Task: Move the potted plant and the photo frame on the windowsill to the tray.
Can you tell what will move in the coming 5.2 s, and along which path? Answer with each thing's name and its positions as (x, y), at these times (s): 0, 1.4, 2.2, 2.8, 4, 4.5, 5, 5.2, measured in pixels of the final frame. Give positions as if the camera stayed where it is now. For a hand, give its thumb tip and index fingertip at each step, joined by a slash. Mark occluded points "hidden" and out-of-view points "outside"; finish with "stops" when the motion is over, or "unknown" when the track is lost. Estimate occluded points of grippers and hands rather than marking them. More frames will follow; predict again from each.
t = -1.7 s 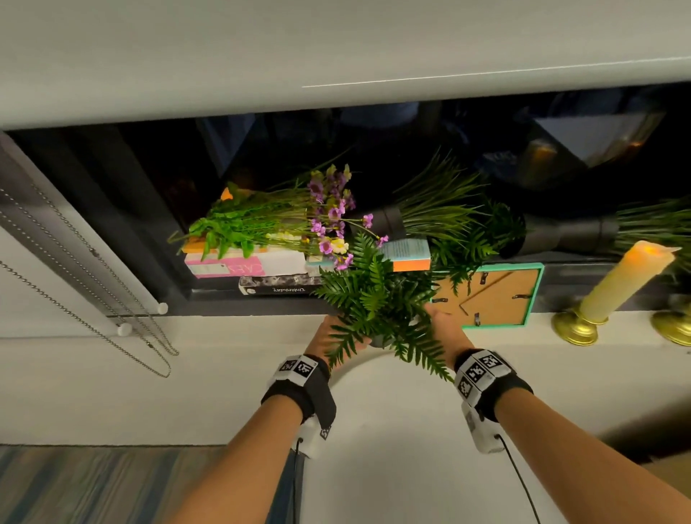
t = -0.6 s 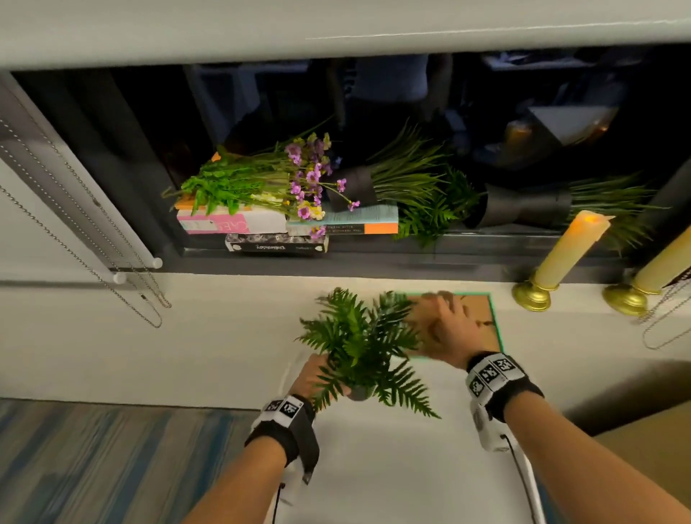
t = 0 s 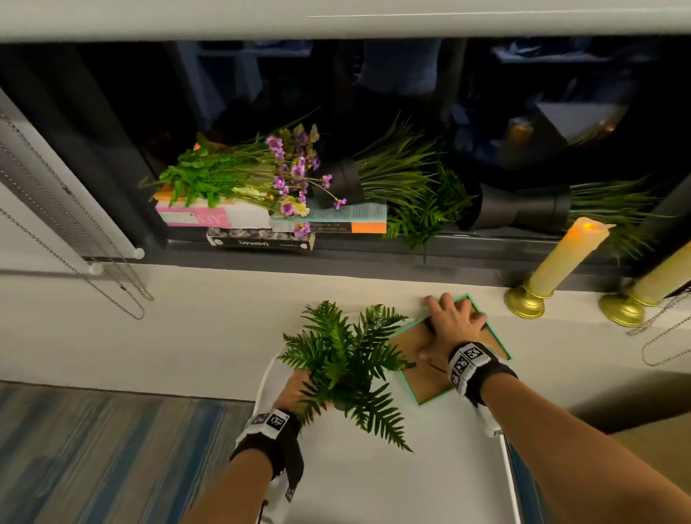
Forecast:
teal photo frame: (448, 349) (420, 434) (385, 465) stops
bunch of purple and yellow flowers: (246, 176) (246, 176) (246, 176) (249, 177) (211, 138) (303, 206) (435, 286) (480, 324)
left hand: (338, 388)/(339, 381) (331, 324)/(343, 322) (230, 213)/(231, 207) (231, 208)/(228, 156) (206, 177)/(187, 158) (297, 265)/(286, 219) (431, 353)/(420, 286) (415, 347)/(397, 311)
right hand: (419, 357)/(427, 301) (436, 395)/(427, 394) (415, 337)/(410, 336) (298, 235)/(300, 232) (315, 211)/(322, 197) (289, 277)/(305, 246) (399, 295)/(405, 264) (438, 312)/(447, 296)

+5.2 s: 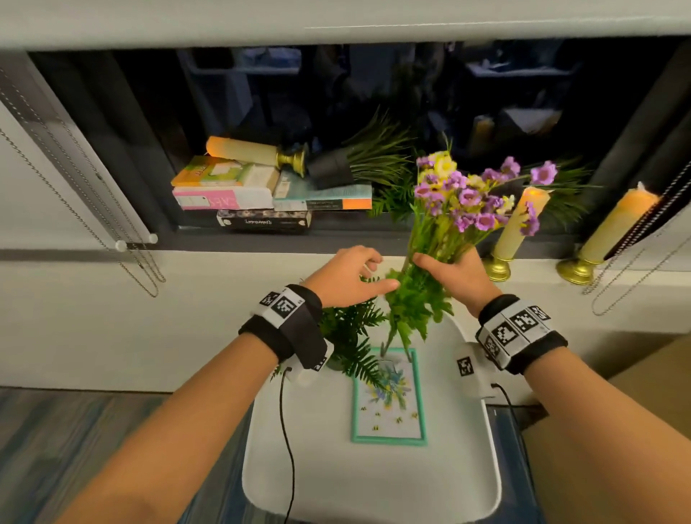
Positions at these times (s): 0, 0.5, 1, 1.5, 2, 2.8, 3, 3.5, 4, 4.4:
bunch of purple and yellow flowers: (441, 246) (407, 362) (406, 376) stops
spiky grass in black pot: (356, 160) (356, 160) (356, 160) (356, 160) (359, 154) (313, 169) (311, 225) (277, 323) (306, 345) (305, 357)
left hand: (397, 283)/(382, 262) (324, 272)/(329, 271) (291, 257)/(300, 255) (297, 182)/(314, 158) (338, 183)/(337, 128) (317, 220)/(288, 175) (315, 271)/(301, 256) (280, 363)/(267, 325) (314, 388)/(307, 344) (291, 373)/(293, 342)
right hand: (414, 254)/(420, 242) (393, 361)/(409, 357) (390, 348)/(424, 355) (351, 202)/(368, 192) (349, 197)/(357, 182) (306, 211)/(317, 190) (296, 272)/(292, 241) (318, 314)/(316, 296) (322, 306)/(320, 300) (326, 289)/(325, 285)

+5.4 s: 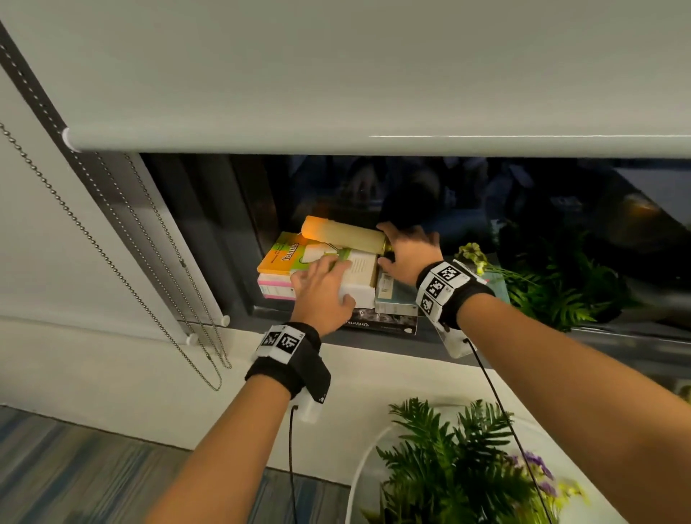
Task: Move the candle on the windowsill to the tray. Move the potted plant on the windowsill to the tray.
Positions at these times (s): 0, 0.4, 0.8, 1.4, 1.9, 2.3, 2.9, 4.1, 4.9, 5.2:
candle with brass base: (354, 237) (367, 223) (412, 269) (567, 469) outside outside (559, 515) stops
potted fern with yellow flowers: (561, 294) (561, 294) (561, 294) (561, 294) (561, 294) (561, 294) (561, 294) (561, 294) (572, 291) (581, 284)
left hand: (348, 295)/(348, 260) (351, 290)/(350, 264) (415, 270)/(394, 241) (628, 485)/(576, 372) (518, 464)/(521, 435) (500, 460)/(506, 439) (458, 369)/(470, 364) (494, 271)/(490, 269) (505, 267)/(501, 265) (496, 292)/(495, 254)
right hand: (380, 259)/(383, 226) (394, 253)/(405, 222) (436, 326)/(439, 292) (548, 485)/(532, 438) outside/(625, 503) outside/(592, 521) (593, 400)/(604, 388) (613, 321)/(597, 272) (593, 320)/(605, 275) (592, 317)/(608, 268)

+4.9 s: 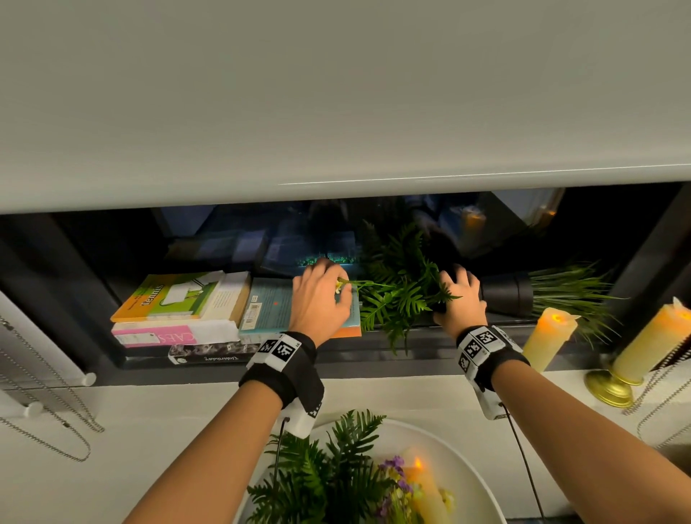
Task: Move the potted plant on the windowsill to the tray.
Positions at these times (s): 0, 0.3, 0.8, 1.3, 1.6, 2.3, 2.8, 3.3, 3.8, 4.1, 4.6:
potted fern with yellow flowers: (410, 297) (414, 291) (424, 266) (436, 258) (450, 256) (429, 261) (428, 260) (415, 263) (415, 265) (415, 261) (406, 361)
spiky grass in black pot: (538, 293) (538, 293) (538, 293) (538, 293) (538, 293) (535, 289) (513, 268) (484, 261) (482, 264) (486, 266) (477, 393)
left hand: (347, 285)/(344, 283) (345, 308)/(341, 274) (392, 319)/(367, 269) (431, 300)/(419, 278) (437, 296)/(431, 268) (418, 291)/(417, 288) (420, 294)/(412, 288) (409, 301)/(404, 287) (406, 297)/(400, 293) (403, 284)/(395, 275) (395, 381)/(384, 369)
right hand: (435, 319)/(441, 279) (432, 317)/(440, 273) (420, 307)/(449, 289) (441, 310)/(455, 283) (466, 307)/(473, 275) (474, 304)/(493, 272) (472, 294)/(461, 270) (459, 296)/(441, 274) (453, 295)/(449, 287) (448, 302)/(438, 293) (455, 423)/(443, 408)

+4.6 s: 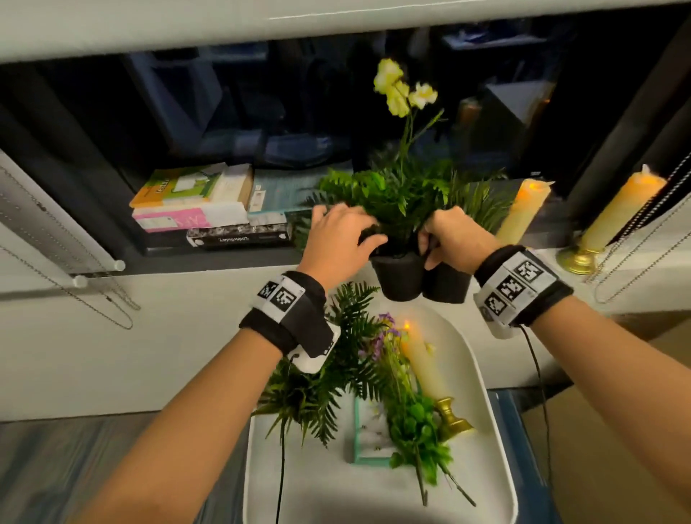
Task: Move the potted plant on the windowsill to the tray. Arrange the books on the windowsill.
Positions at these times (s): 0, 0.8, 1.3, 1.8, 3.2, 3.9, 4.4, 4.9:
potted fern with yellow flowers: (395, 216) (375, 335) (370, 334) (380, 314) (396, 360) (378, 360) stops
spiky grass in black pot: (456, 246) (440, 380) (440, 365) (418, 384) hidden hidden (392, 316) (392, 316)
left hand: (385, 232)/(377, 227) (385, 373)/(368, 354) (373, 372)/(364, 367) (379, 345)/(364, 336) (375, 391)/(384, 379) (276, 277)/(286, 283) (193, 234)/(193, 224) (199, 228)/(196, 184)
right hand: (436, 270)/(426, 258) (414, 399)/(405, 383) (426, 376)/(432, 367) (424, 373)/(412, 370) (459, 415)/(446, 394) (446, 274)/(441, 266) (323, 187)/(320, 182) (318, 221)/(291, 182)

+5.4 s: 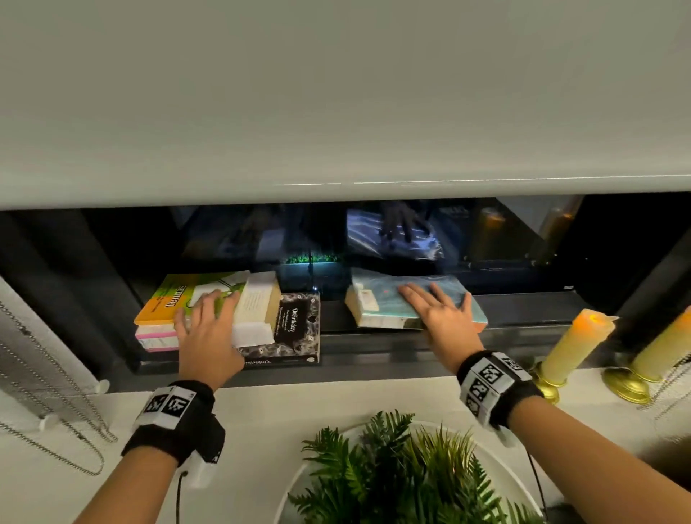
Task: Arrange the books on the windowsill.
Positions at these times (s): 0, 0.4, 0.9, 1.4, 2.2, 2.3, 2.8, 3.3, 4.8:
teal book with orange corner: (413, 300) (448, 278) (454, 309) (451, 314) stops
thin green and orange book: (189, 298) (189, 298) (189, 298) (189, 298) (239, 302) (249, 301) (373, 262) (418, 291) (457, 303)
left hand: (235, 356)/(233, 298) (320, 335)/(324, 291) (319, 364)/(329, 323) (244, 331)/(253, 317) (231, 332)/(249, 305) (242, 323)/(260, 302) (307, 295)/(308, 264) (282, 344)/(283, 316) (255, 345)/(262, 294)
right hand: (429, 324)/(402, 281) (462, 300)/(451, 261) (447, 330)/(434, 289) (373, 331)/(373, 281) (287, 342)/(284, 292) (288, 333)/(281, 288) (402, 274)/(381, 253) (428, 310)/(421, 281) (446, 338)/(440, 284)

